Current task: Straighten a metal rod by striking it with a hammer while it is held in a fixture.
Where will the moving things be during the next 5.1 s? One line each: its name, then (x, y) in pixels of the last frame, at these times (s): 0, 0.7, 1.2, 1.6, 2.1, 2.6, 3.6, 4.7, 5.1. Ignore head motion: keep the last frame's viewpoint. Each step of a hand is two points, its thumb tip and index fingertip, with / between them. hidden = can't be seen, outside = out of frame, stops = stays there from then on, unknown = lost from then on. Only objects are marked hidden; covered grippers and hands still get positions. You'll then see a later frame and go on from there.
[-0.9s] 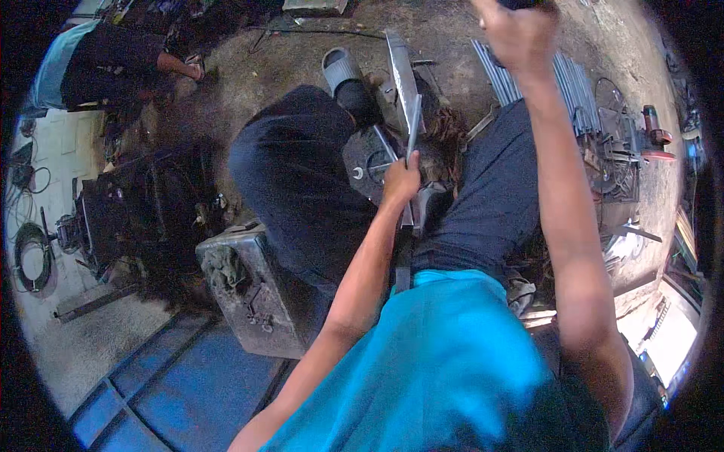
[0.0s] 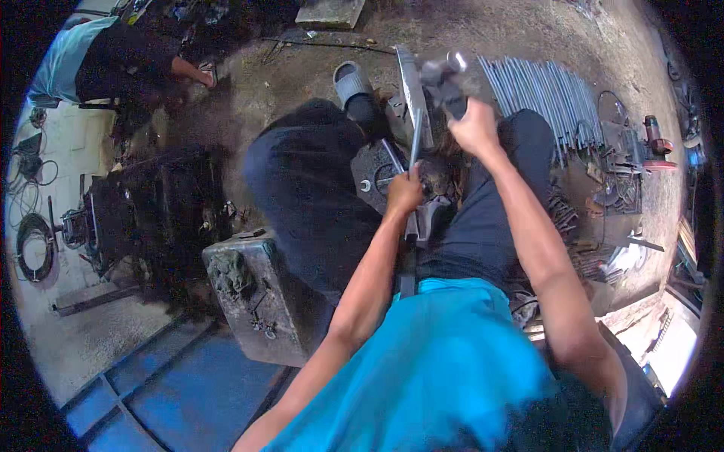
hammer with black handle: (446, 86) (443, 37) (446, 84) (508, 25) (509, 19) (443, 62) (503, 16) (509, 17) (441, 96)
gray metal rod: (415, 144) (412, 138) (413, 142) (413, 142) (405, 144) (391, 129) (411, 142) (413, 140) (405, 144)
right hand: (453, 115)/(461, 108) (446, 71)/(461, 67) (454, 118)/(459, 111) (472, 34)/(488, 39) (481, 19)/(500, 34) (458, 98)/(466, 87) (457, 24)/(474, 35) (483, 35)/(497, 38) (454, 117)/(461, 107)

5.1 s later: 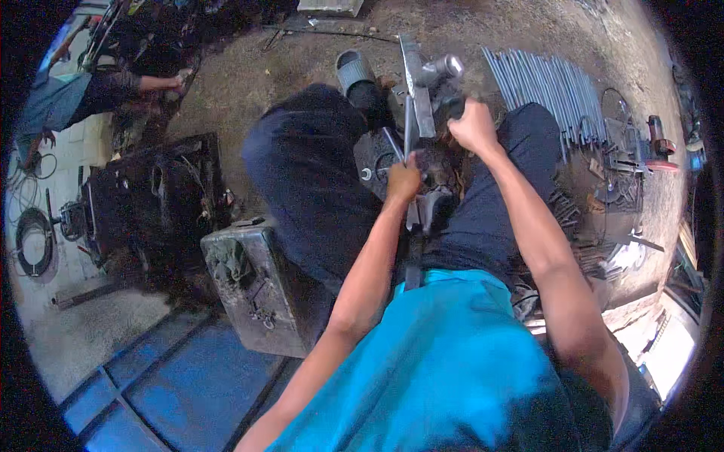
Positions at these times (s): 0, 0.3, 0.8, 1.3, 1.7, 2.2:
hammer with black handle: (445, 86) (528, 11) (445, 39) (442, 95) (514, 32) (499, 35)
left hand: (414, 147)/(409, 163) (419, 151)/(415, 172) (419, 150)/(415, 172) (419, 151)/(415, 175) (420, 154)/(421, 181) (414, 154)/(413, 177)
right hand: (457, 107)/(465, 98) (494, 6)/(512, 12) (458, 69)/(468, 57) (456, 114)/(463, 101) (469, 25)/(480, 25) (479, 47)/(486, 53)

